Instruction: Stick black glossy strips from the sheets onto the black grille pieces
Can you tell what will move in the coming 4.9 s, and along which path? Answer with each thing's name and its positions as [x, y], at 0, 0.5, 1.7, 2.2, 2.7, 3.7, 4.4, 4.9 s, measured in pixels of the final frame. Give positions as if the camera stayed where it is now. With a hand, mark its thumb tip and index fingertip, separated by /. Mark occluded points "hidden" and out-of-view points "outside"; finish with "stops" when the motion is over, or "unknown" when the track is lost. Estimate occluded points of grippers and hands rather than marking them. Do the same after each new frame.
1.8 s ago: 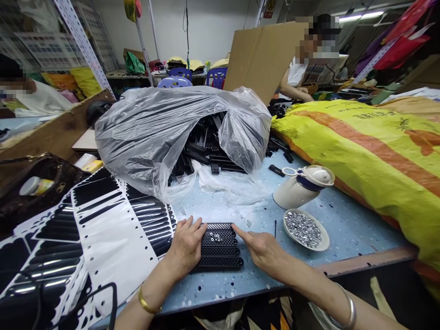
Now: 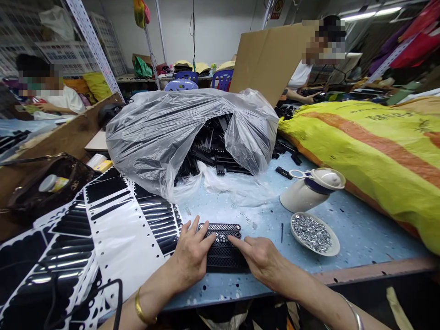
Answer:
left hand: [201, 248]/[216, 234] [202, 246]/[216, 231] [190, 250]/[208, 233] [185, 248]/[203, 233] [199, 255]/[215, 239] [187, 261]/[208, 241] [186, 261]/[207, 241] [185, 261]/[202, 241]
right hand: [247, 246]/[227, 236] [246, 248]/[224, 235] [258, 253]/[234, 235] [254, 249]/[232, 234] [250, 259]/[228, 241] [257, 259]/[236, 244] [260, 258]/[238, 240] [263, 268]/[235, 242]

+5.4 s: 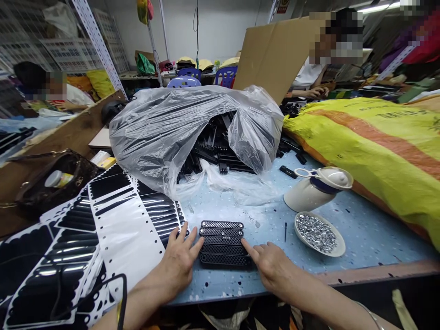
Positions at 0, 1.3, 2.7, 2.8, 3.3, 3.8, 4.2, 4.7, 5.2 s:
left hand: [186, 259]/[203, 238] [209, 252]/[215, 256] [200, 260]/[215, 249] [199, 259]/[214, 249] [198, 265]/[214, 251] [196, 266]/[213, 249] [194, 266]/[212, 248] [187, 268]/[206, 247] [184, 269]/[202, 248]
right hand: [264, 263]/[239, 240] [232, 242]/[228, 246] [230, 248]/[228, 258] [228, 250]/[225, 260] [260, 255]/[247, 249] [262, 265]/[241, 252] [258, 264]/[242, 252] [262, 266]/[238, 253] [260, 268]/[237, 252]

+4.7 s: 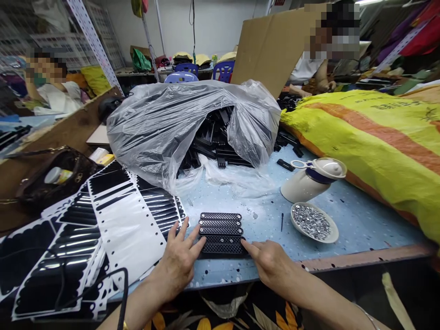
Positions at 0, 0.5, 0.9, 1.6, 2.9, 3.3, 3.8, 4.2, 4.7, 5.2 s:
left hand: [187, 257]/[206, 238] [184, 259]/[201, 239] [197, 250]/[212, 237] [210, 249]/[218, 250] [203, 263]/[217, 247] [199, 263]/[217, 246] [199, 263]/[217, 247] [197, 264]/[217, 246] [188, 265]/[205, 246] [183, 265]/[205, 247]
right hand: [260, 254]/[236, 242] [257, 256]/[235, 242] [243, 244]/[233, 240] [238, 249]/[230, 247] [257, 272]/[232, 248] [264, 272]/[240, 249] [265, 272]/[241, 248] [268, 268]/[241, 249] stops

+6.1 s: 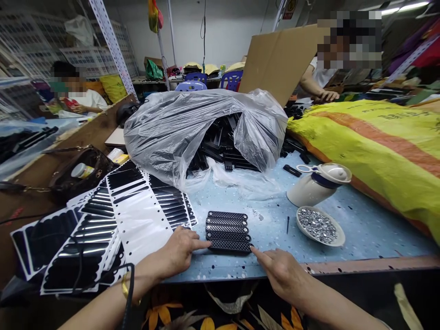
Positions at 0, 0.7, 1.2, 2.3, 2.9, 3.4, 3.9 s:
left hand: [187, 251]/[212, 247] [192, 252]/[212, 245] [208, 244]/[214, 247] [208, 244]/[212, 246] [210, 243]/[207, 243] [211, 244]/[208, 248] [205, 248]/[213, 244]
right hand: [269, 262]/[247, 248] [267, 260]/[246, 247] [263, 255]/[247, 247] stops

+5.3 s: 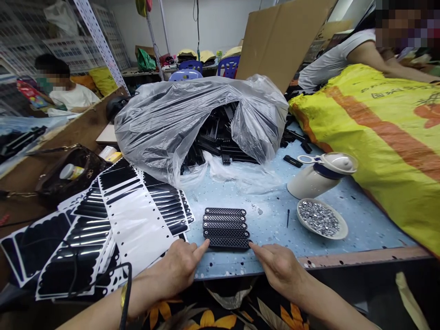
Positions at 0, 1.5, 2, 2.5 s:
set of black grille pieces: [225, 228] [228, 230] [229, 225] [230, 219]
left hand: [189, 258]/[210, 240] [208, 221]/[199, 204] unknown
right hand: [266, 253]/[246, 243] [259, 222]/[250, 216] unknown

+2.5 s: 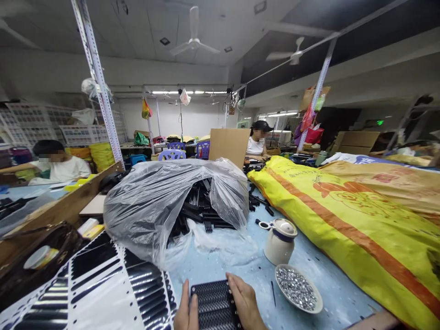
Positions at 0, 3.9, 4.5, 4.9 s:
white backing sheet with black strips: [100, 293] outside outside outside
black glossy strip: hidden hidden [226, 318] outside
left hand: [192, 292]/[190, 279] outside outside/[108, 318] [173, 328]/outside
right hand: [230, 276]/[222, 278] outside outside/[245, 322] outside/[228, 326]

